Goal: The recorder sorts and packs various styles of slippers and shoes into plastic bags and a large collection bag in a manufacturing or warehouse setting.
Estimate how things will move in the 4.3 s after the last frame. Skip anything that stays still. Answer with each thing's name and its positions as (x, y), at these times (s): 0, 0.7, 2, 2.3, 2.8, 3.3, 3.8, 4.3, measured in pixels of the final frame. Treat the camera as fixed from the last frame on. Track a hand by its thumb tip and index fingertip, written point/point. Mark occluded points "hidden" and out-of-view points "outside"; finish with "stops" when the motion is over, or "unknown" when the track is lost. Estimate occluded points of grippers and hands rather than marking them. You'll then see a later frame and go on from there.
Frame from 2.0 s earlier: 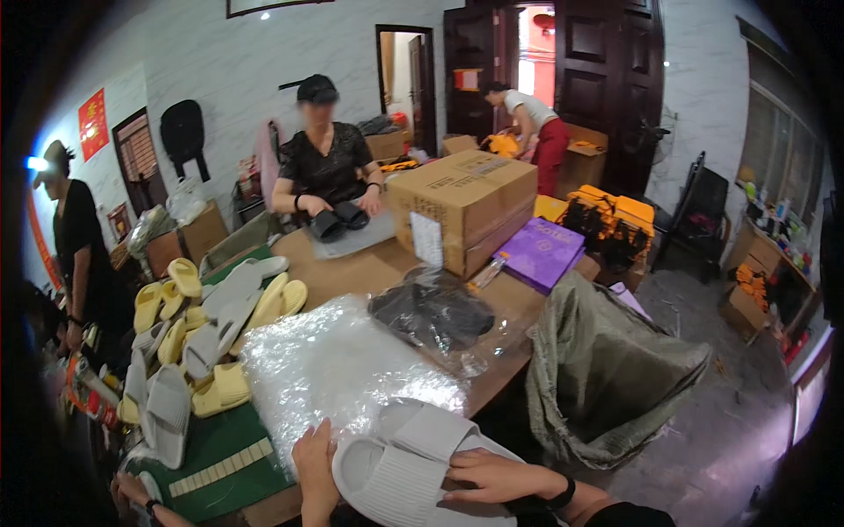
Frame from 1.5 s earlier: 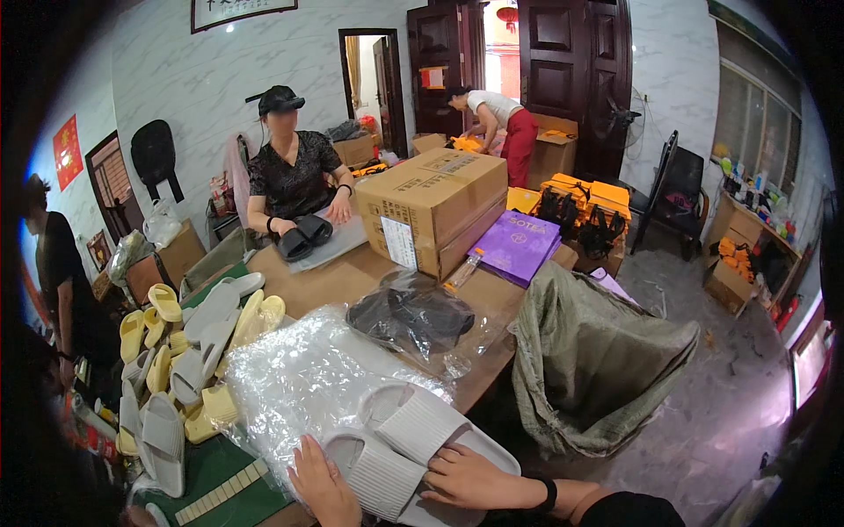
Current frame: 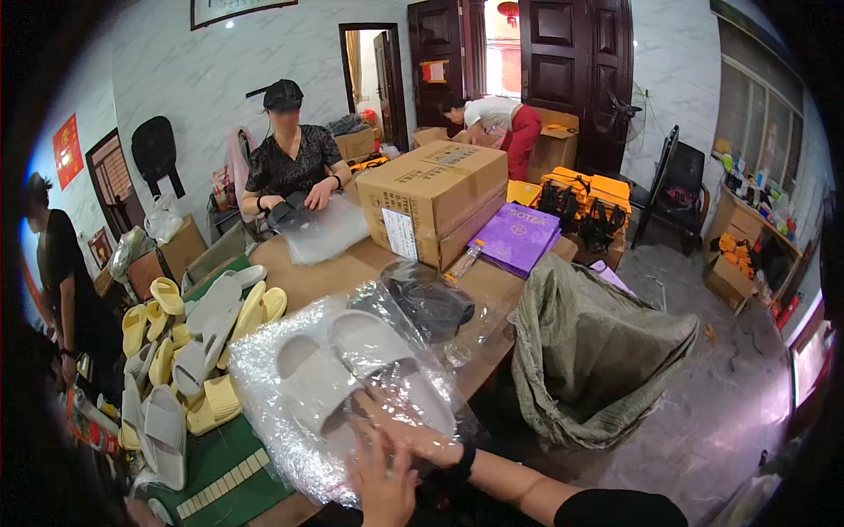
pair of gray slippers: (350, 369) (352, 399) (345, 384) (340, 383) (350, 387) (359, 390) (406, 405) (361, 230)
clear plastic bag: (350, 382) (357, 400) (347, 394) (345, 392) (356, 393) (370, 393) (426, 408) (369, 249)
left hand: (423, 477)/(418, 446) (363, 472)/(334, 439) (359, 473)/(345, 452) (357, 476)/(336, 446) (366, 464)/(360, 446) (405, 469)/(403, 453) (332, 461)/(301, 448) (347, 461)/(336, 438)
right hand: (371, 421)/(368, 392) (391, 470)/(396, 465) (415, 430)/(428, 407) (406, 441)/(416, 414) (404, 468)/(388, 488) (397, 440)/(387, 446) (418, 459)/(396, 445) (353, 313)/(339, 299)

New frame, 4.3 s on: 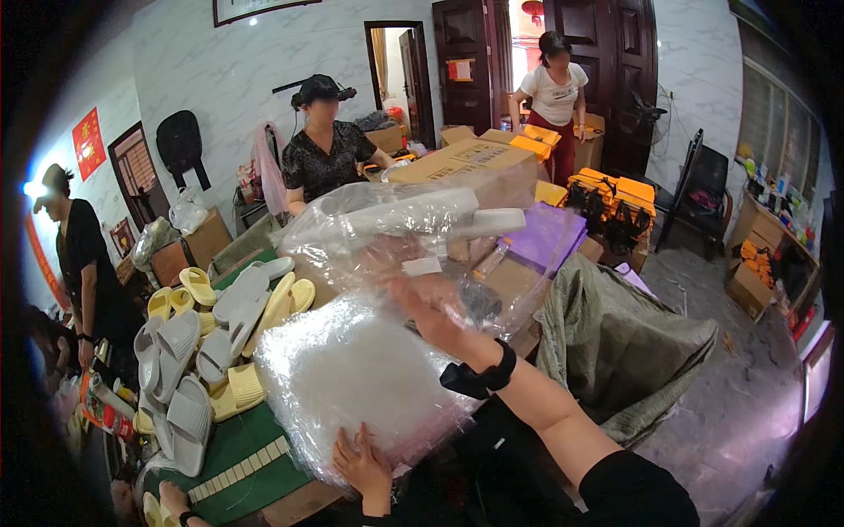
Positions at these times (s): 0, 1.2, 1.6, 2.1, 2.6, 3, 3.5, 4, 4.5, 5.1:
pair of gray slippers: (402, 221) (423, 275) stops
clear plastic bag: (409, 240) (433, 281) stops
pair of gray slippers: (182, 424) (182, 424) (182, 424) (182, 424) (183, 421) (178, 416) (175, 362) (328, 395) (351, 400) (354, 400)
left hand: (369, 449)/(361, 426) (363, 440)/(342, 418) (345, 426)/(333, 408) (258, 422)/(240, 412) (200, 420)/(189, 431) (207, 401)/(199, 399) (249, 385)/(209, 376) (375, 352)/(354, 333) (406, 435)/(383, 411) (402, 446)/(378, 427)
right hand: (392, 301)/(378, 287) (378, 433)/(371, 411) (382, 430)/(375, 409) (386, 428)/(379, 408) unknown

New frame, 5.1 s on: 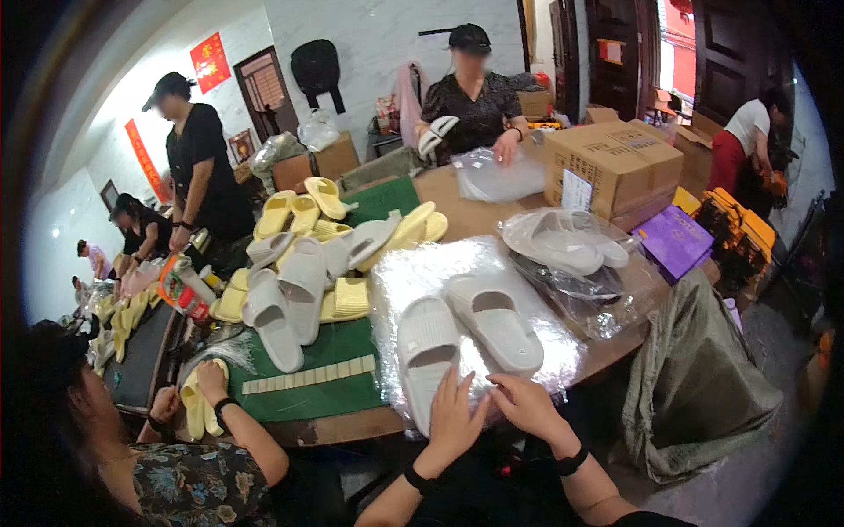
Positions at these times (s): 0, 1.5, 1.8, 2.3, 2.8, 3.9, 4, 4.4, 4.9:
pair of gray slippers: (462, 340) (465, 312) (486, 391) (491, 450) (487, 448) (513, 393) (514, 380) (482, 323) (481, 304)
clear plastic bag: (468, 329) (468, 329) (468, 329) (468, 329) (468, 320) (474, 328) (476, 328) (479, 326) (481, 317)
left hand: (488, 400)/(473, 374) (494, 416)/(493, 392) (487, 412)/(482, 382) (457, 394)/(458, 367) (447, 374)/(449, 365) (501, 396)/(507, 369) (510, 403)/(517, 375) (514, 411)/(519, 380) (457, 390)/(431, 361)
right hand: (495, 391)/(492, 377) (480, 337)/(488, 307) (525, 425)/(512, 386) (542, 483)/(516, 449) (532, 471)/(510, 448) (515, 431)/(517, 413) (512, 425)/(516, 404) (482, 367)/(492, 343) (468, 341)/(480, 315)

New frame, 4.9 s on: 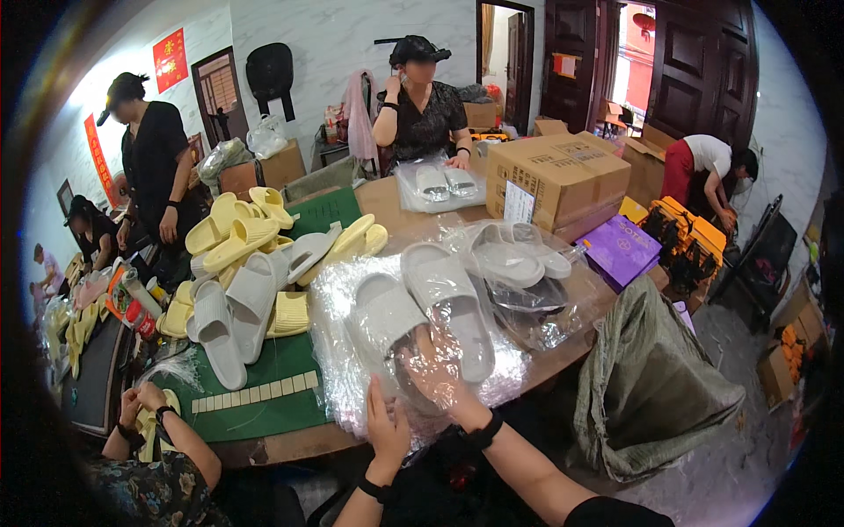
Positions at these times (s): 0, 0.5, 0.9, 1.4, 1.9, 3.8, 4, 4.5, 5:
pair of gray slippers: (419, 319) (424, 336) (422, 333) (419, 327) (420, 325) (630, 381) (616, 397) (628, 396) (618, 382)
clear plastic bag: (419, 332) (420, 345) (419, 344) (420, 340) (424, 342) (638, 384) (622, 400) (635, 398) (623, 391)
left hand: (401, 405)/(372, 377) (397, 408)/(382, 379) (396, 409)/(383, 380) (394, 410)/(384, 386) (413, 403)/(410, 389) (584, 448)/(594, 437) (568, 442)/(568, 436) (549, 439)/(551, 437) (547, 437)/(553, 431)
right hand: (408, 357)/(418, 331) (431, 408)/(436, 401) (434, 407)/(440, 398) (453, 397)/(456, 392) (457, 412)/(451, 415) (666, 423)/(646, 413) (649, 433)/(631, 424) (658, 413)/(640, 408) (622, 370)/(596, 376)

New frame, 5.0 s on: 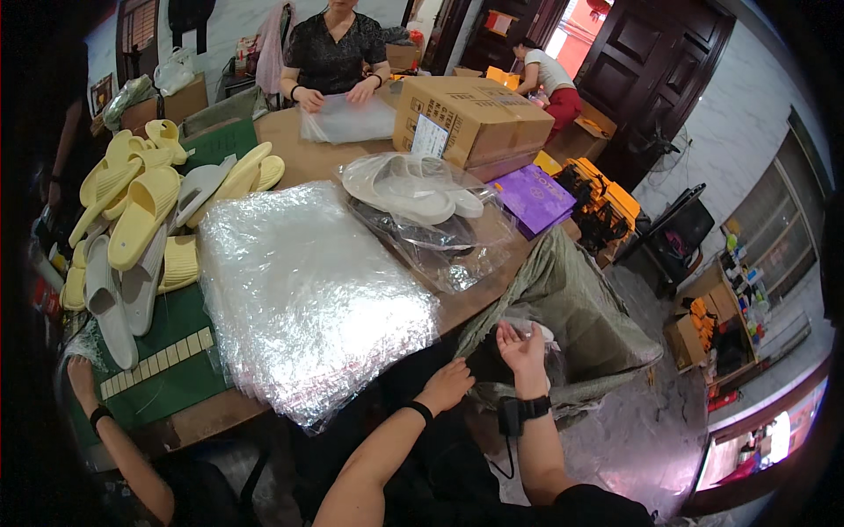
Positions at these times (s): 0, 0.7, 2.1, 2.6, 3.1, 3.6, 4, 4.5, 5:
pair of gray slippers: (411, 187) (411, 187) (411, 187) (411, 187) (447, 139) (551, 373) (590, 370) (564, 376) hidden
clear plastic bag: (419, 195) (419, 195) (419, 195) (419, 195) (454, 149) (561, 376) (598, 375) (571, 378) hidden
bagged black slippers: (426, 237) (426, 237) (426, 237) (427, 235) (431, 208) (554, 325) (560, 344) (544, 367) hidden
large green woven sack: (561, 327) (572, 328) (570, 329) (573, 328) (574, 326) (580, 323) (592, 335) (600, 349) (576, 343)
left hand: (462, 387)/(467, 381) (471, 384)/(477, 374) (466, 379)/(474, 369) (466, 382)/(466, 377) (457, 387)/(462, 379) (464, 384)/(465, 379) (487, 394)/(497, 390) (499, 396)/(512, 392) (488, 404)/(495, 394)
right hand: (536, 319)/(508, 324) (520, 299)/(506, 291) (456, 239)/(460, 240) (455, 238)/(451, 241) (496, 237)/(490, 228) (619, 356)/(611, 347) (595, 359)/(594, 351) (593, 355)/(580, 352) (490, 415)/(490, 405)

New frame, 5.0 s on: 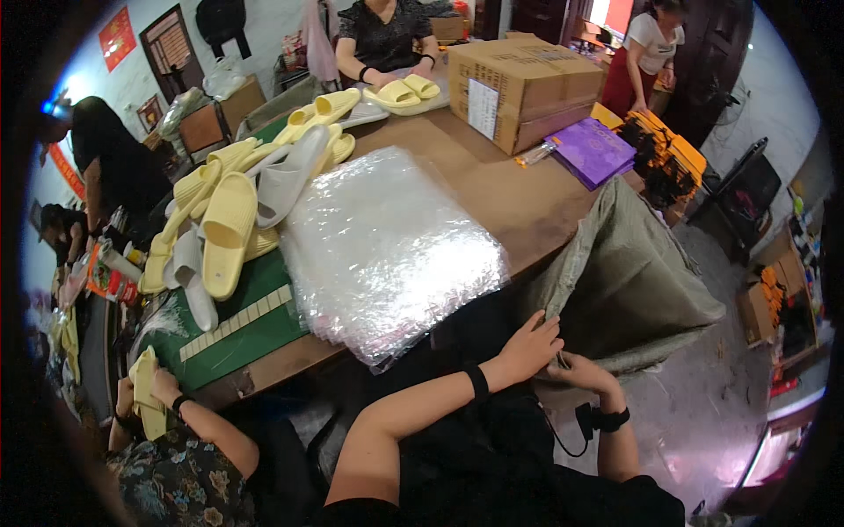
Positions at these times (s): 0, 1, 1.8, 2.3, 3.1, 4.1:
large green woven sack: (626, 283) (579, 100) stops
pair of yellow slippers: (215, 224) (215, 224) (211, 215) (209, 203) (334, 174) (385, 225)
left hand: (548, 352)/(556, 342) (392, 313)/(386, 296) (247, 258)/(215, 268) (213, 213)/(191, 226) (337, 185)/(333, 196) (417, 333)/(429, 319)
right hand: (550, 363)/(552, 355) (469, 272)/(449, 251) (382, 307)/(379, 291) (404, 330)/(389, 305) (424, 210)/(415, 218) (389, 270)/(377, 253)

